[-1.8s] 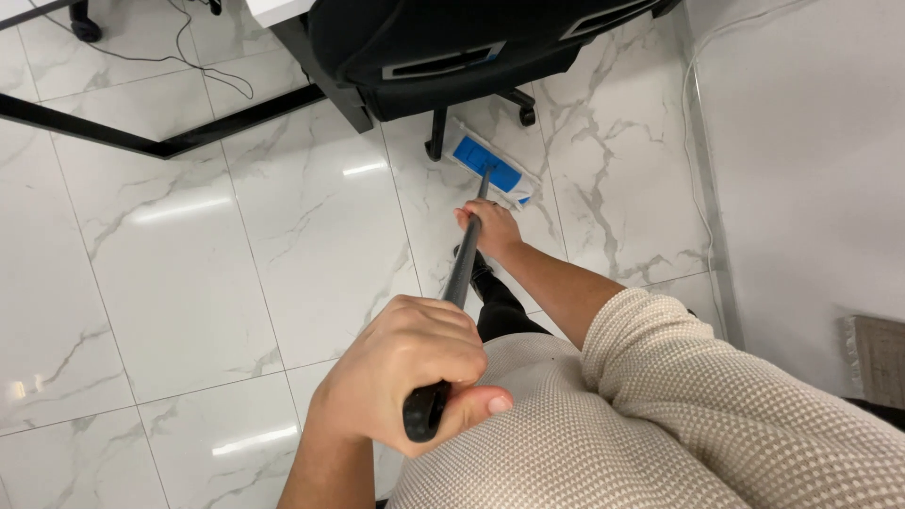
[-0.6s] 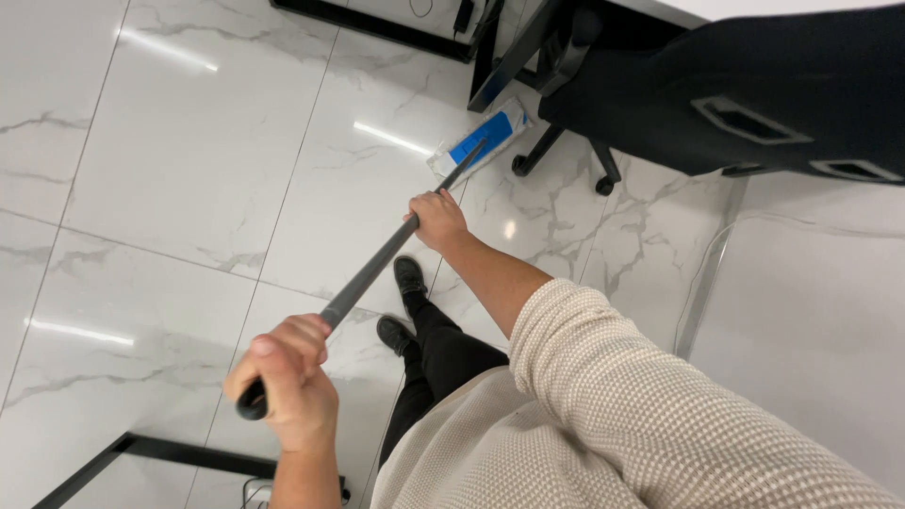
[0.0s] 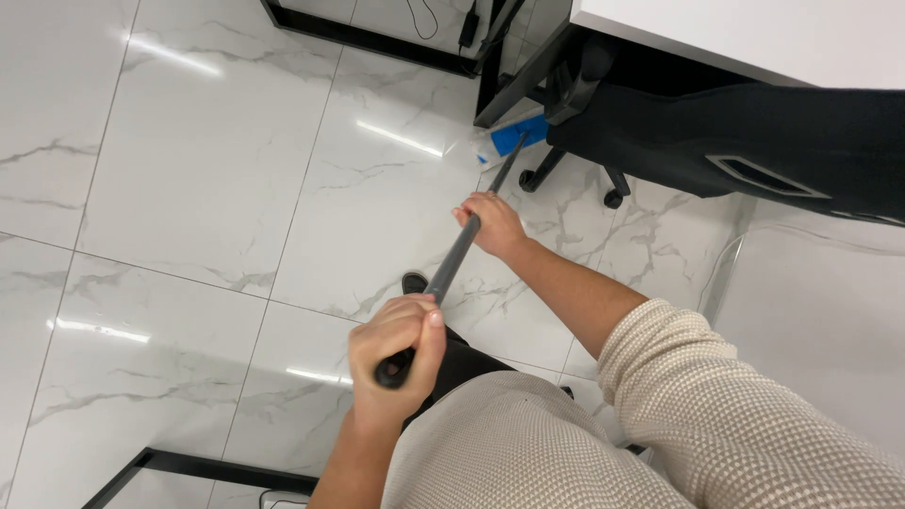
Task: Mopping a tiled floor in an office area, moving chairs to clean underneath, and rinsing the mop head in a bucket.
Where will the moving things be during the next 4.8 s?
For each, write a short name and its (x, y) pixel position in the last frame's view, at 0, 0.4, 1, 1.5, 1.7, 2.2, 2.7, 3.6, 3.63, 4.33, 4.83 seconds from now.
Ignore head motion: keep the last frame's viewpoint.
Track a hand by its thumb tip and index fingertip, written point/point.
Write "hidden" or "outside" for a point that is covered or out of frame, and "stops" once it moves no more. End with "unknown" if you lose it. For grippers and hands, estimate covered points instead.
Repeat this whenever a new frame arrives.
flat mop with grey handle and blue-white head: (467, 236) (444, 180) (286, 148) (285, 267) (367, 334) (529, 390) (669, 366) (751, 478) (743, 476) (387, 443) (423, 405)
left hand: (441, 313)/(427, 368) (526, 351)/(461, 366) (382, 275)/(321, 312) outside outside outside (728, 438)/(675, 462) outside outside outside outside
right hand: (456, 211)/(467, 223) (410, 160)/(425, 194) (266, 162)/(282, 174) (263, 258)/(296, 264) (328, 291)/(358, 303) (462, 337)/(474, 343) (596, 333)/(600, 336) (656, 391)/(661, 416) (649, 387)/(654, 412) (332, 353)/(348, 360) (392, 374)/(402, 378)

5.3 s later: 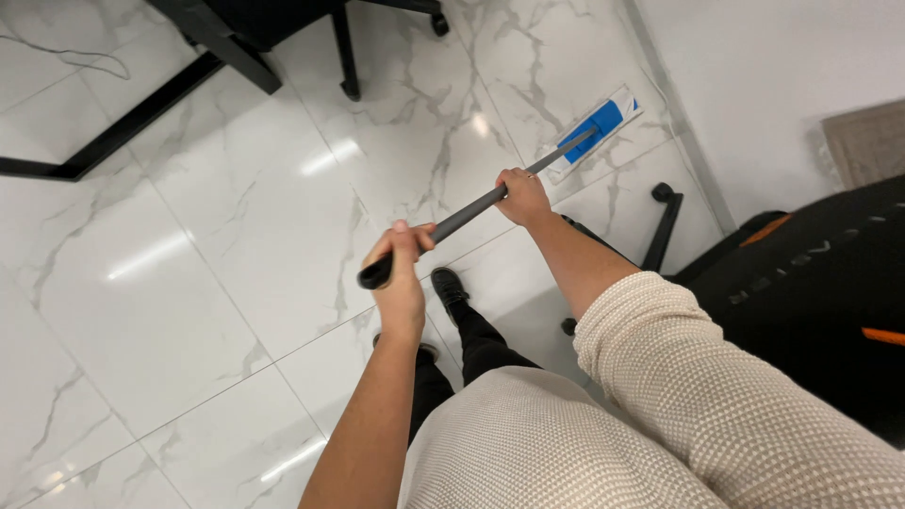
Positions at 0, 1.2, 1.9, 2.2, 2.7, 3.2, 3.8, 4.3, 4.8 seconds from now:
flat mop with grey handle and blue-white head: (492, 198) outside outside outside outside outside outside (72, 500) outside
left hand: (402, 227)/(423, 262) outside outside outside outside outside outside outside outside
right hand: (494, 200)/(499, 192) (248, 439)/(263, 437) (263, 442)/(267, 417) (264, 388)/(273, 380) outside outside outside (166, 403)/(190, 391) (64, 425)/(70, 418)

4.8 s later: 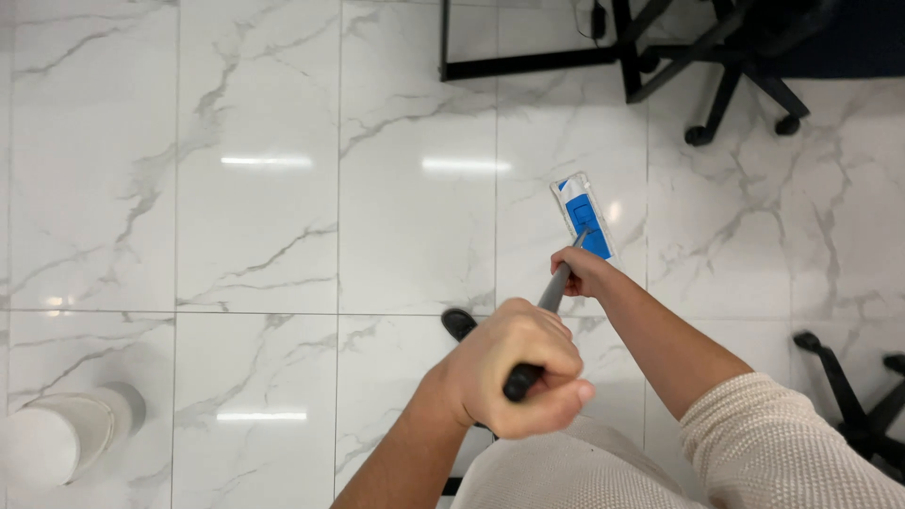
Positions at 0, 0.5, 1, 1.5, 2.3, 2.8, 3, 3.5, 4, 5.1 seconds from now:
flat mop with grey handle and blue-white head: (561, 277) (337, 194) (185, 246) (163, 420) (538, 409) (295, 475) (95, 508) outside outside outside
left hand: (580, 388)/(518, 391) (402, 343)/(367, 357) (271, 319)/(265, 349) outside outside outside outside outside outside outside
right hand: (554, 272)/(560, 269) (352, 190)/(361, 176) (221, 274)/(212, 256) (206, 361)/(221, 378) (538, 342)/(531, 342) (383, 391)/(385, 382) (237, 411)/(231, 401) (34, 457)/(36, 443) outside outside

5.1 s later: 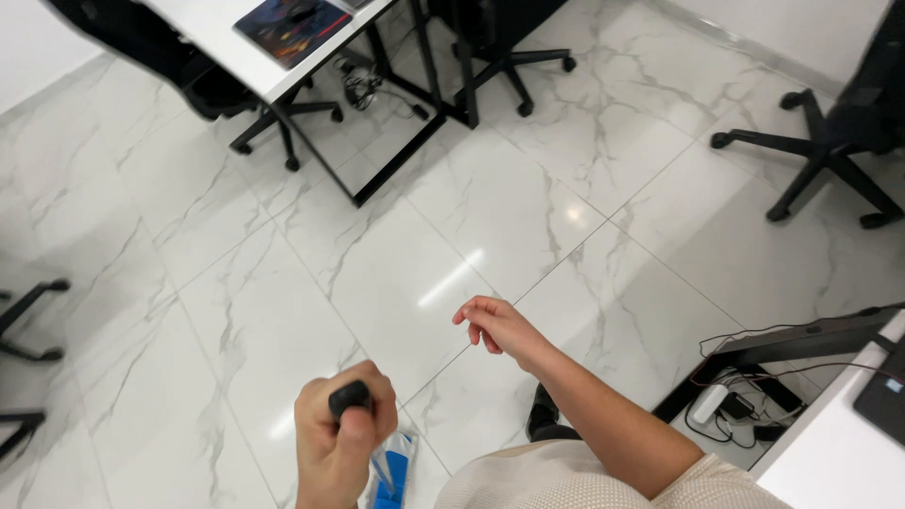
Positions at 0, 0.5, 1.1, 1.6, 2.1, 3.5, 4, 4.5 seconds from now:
flat mop with grey handle and blue-white head: (379, 455) (685, 229) outside outside outside outside outside (791, 128)
black gaming chair with orange accents: (863, 106) (863, 106) (863, 106) (863, 106) outside outside (788, 26) (746, 55)
left hand: (361, 410)/(374, 429) (826, 147)/(788, 181) outside outside outside outside unknown
right hand: (468, 306)/(458, 321) (646, 236)/(635, 247) (848, 171)/(845, 176) outside outside outside outside (774, 121)/(777, 118)

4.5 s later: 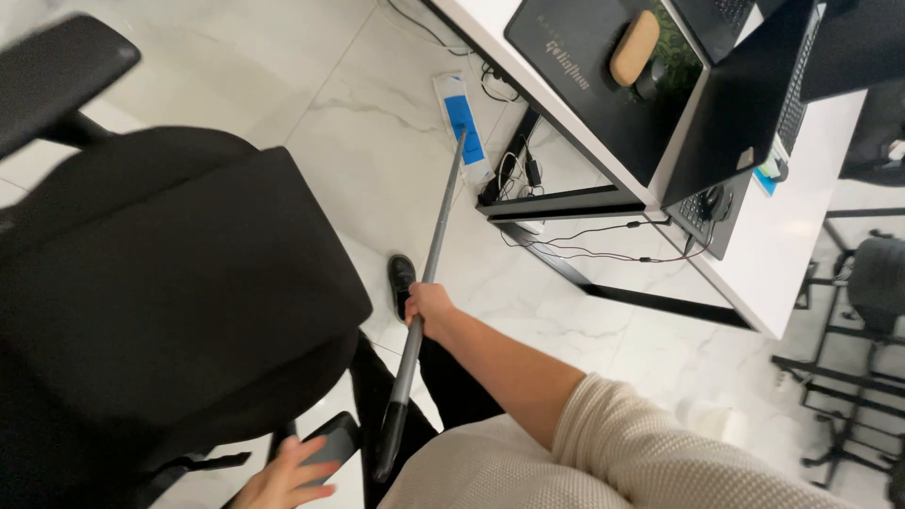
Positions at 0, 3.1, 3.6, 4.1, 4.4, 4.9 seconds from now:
flat mop with grey handle and blue-white head: (428, 276) (367, 120) (335, 182) (334, 178) (374, 151) (361, 109)
left hand: (285, 435)/(316, 444) (394, 219)/(416, 246) unknown
right hand: (415, 293)/(417, 295) (377, 160)/(388, 132) (364, 257)/(360, 248) (338, 211)/(345, 184) (371, 162)/(367, 172) (357, 147)/(367, 139)

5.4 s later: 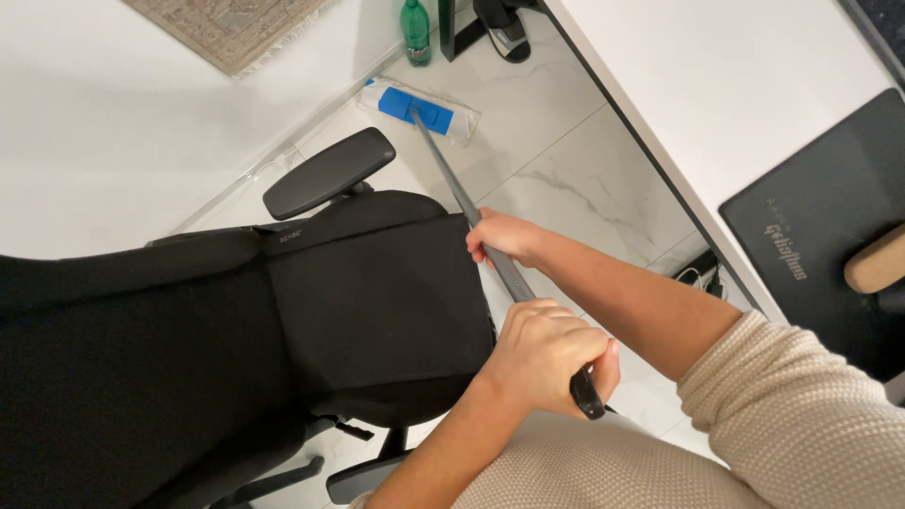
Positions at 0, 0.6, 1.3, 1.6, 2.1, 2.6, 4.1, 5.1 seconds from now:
flat mop with grey handle and blue-white head: (474, 216) (499, 300) outside outside outside (660, 323) outside outside
left hand: (594, 345)/(568, 368) (595, 454)/(552, 502) outside outside outside (689, 411)/(671, 431) outside outside
right hand: (474, 249)/(476, 239) (462, 248)/(472, 280) (562, 411)/(576, 436) (573, 493)/outside outside/(599, 465) (618, 329)/(613, 315) (571, 472)/(573, 465) (635, 459)/(643, 449)

